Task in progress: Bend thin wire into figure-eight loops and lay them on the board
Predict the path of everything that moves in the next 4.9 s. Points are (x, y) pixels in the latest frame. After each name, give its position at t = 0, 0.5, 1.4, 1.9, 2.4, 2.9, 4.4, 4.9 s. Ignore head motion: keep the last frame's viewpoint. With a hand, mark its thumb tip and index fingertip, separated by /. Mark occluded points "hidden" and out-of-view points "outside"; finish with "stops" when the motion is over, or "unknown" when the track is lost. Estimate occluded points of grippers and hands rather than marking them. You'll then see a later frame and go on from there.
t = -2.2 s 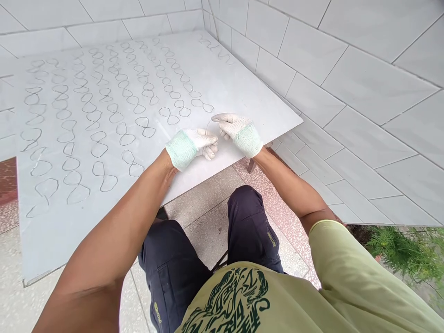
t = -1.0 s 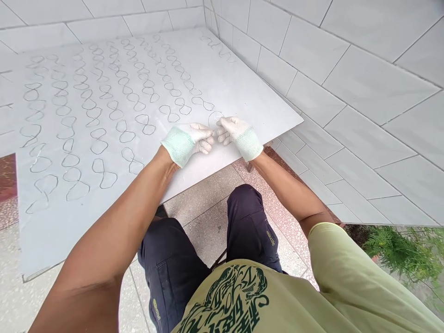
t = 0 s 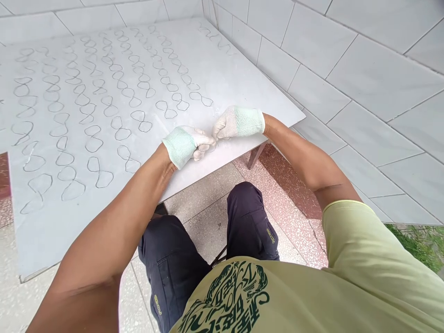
thin wire piece: (214, 141) (213, 125) (206, 130) (164, 152) (145, 151) (142, 153) (150, 145) (150, 145)
thin wire piece: (225, 47) (225, 47) (225, 47) (225, 47) (225, 47) (225, 47) hidden (239, 116)
left hand: (217, 145)/(204, 144) (213, 128)/(208, 133) (214, 133)/(210, 136) (181, 153)/(174, 166) (148, 150)/(153, 158) (179, 166)/(162, 151) (231, 182)/(223, 175) (234, 164)/(227, 166)
right hand: (221, 136)/(220, 144) (203, 99)/(215, 115) (201, 130)/(211, 135) (167, 150)/(176, 154) (180, 136)/(184, 146) (183, 139)/(188, 150) unknown

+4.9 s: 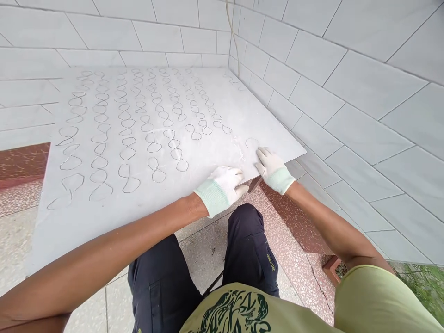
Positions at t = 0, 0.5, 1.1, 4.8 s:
thin wire piece: (253, 144) (251, 161) (247, 152) (234, 148)
left hand: (247, 185)/(240, 186) (243, 162)/(245, 158) (241, 157)/(242, 164) (226, 153)/(230, 158)
right hand: (255, 162)/(254, 152) (263, 177)/(249, 174) (261, 155)/(255, 151) unknown

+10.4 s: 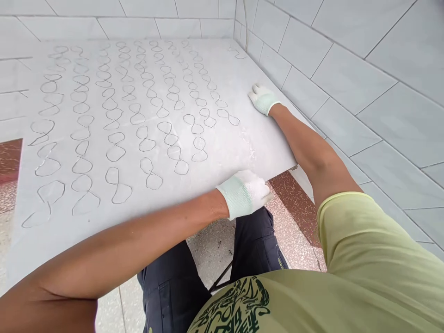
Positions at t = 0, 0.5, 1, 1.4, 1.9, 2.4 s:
thin wire piece: hidden (269, 147) (276, 153) (269, 156) (260, 147) (260, 134)
left hand: (269, 193)/(252, 198) (262, 162)/(255, 176) (262, 157)/(252, 174) (258, 156)/(255, 166) (255, 152)/(259, 156) (252, 155)/(256, 150)

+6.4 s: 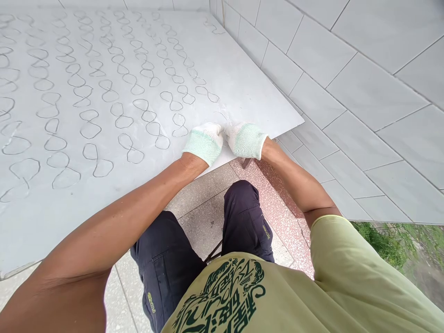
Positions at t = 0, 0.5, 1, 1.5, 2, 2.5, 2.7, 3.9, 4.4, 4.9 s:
thin wire piece: (225, 122) (228, 116) (225, 116) (221, 120) (221, 115) (220, 115) (217, 116) (223, 131) (225, 127) (222, 129)
left hand: (221, 136)/(222, 141) (221, 130)/(223, 127) (218, 132)/(224, 137) (214, 125)/(220, 134) unknown

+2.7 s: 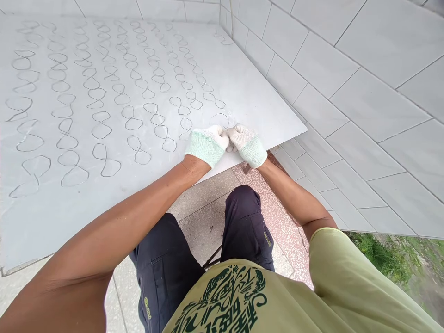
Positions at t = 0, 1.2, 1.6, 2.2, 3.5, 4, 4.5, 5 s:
thin wire piece: (224, 122) (229, 137) (231, 133) (228, 134) (228, 128) (233, 137) (229, 131) (231, 130)
right hand: (224, 129)/(232, 141) (236, 128)/(233, 133) (235, 121)/(228, 125) (233, 129)/(226, 130) unknown

